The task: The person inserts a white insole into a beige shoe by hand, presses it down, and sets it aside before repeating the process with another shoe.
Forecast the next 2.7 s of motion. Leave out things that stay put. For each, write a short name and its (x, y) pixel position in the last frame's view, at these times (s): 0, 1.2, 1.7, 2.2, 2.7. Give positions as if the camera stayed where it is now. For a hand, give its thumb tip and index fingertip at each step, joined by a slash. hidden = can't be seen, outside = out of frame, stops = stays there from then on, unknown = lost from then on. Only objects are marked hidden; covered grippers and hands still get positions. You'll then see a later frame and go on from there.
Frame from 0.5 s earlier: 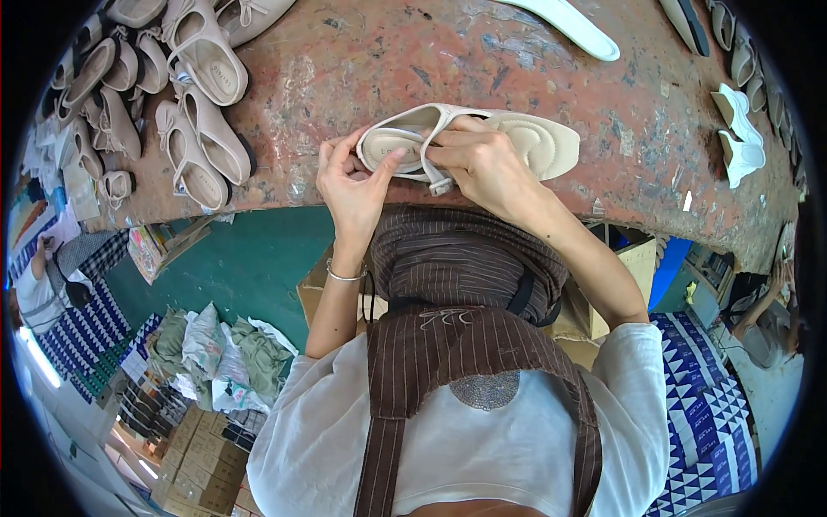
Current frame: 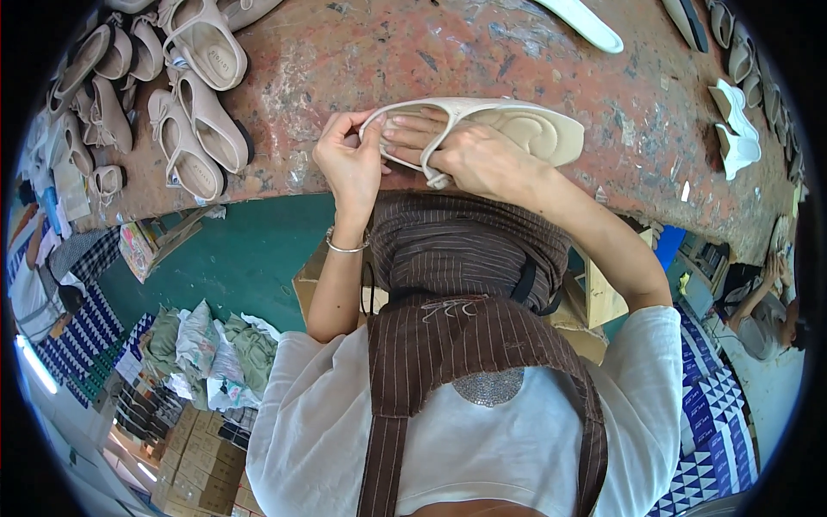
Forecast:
beige ballet shoe with bow: (446, 133) (491, 83) (504, 74) (485, 74) hidden
white insole with beige top: (510, 133) (494, 90) (507, 65) (498, 76) hidden
white insole with beige top: (739, 149) (739, 149) (739, 149) (739, 149) (721, 138)
left hand: (378, 116)/(377, 116) (500, 201)/(505, 169) (502, 196)/(508, 170) (475, 188)/(474, 163) unknown
right hand: (433, 166)/(399, 145) (492, 130)/(480, 85) (500, 114)/(498, 81) (506, 108)/(490, 87) (736, 159)/(722, 160)

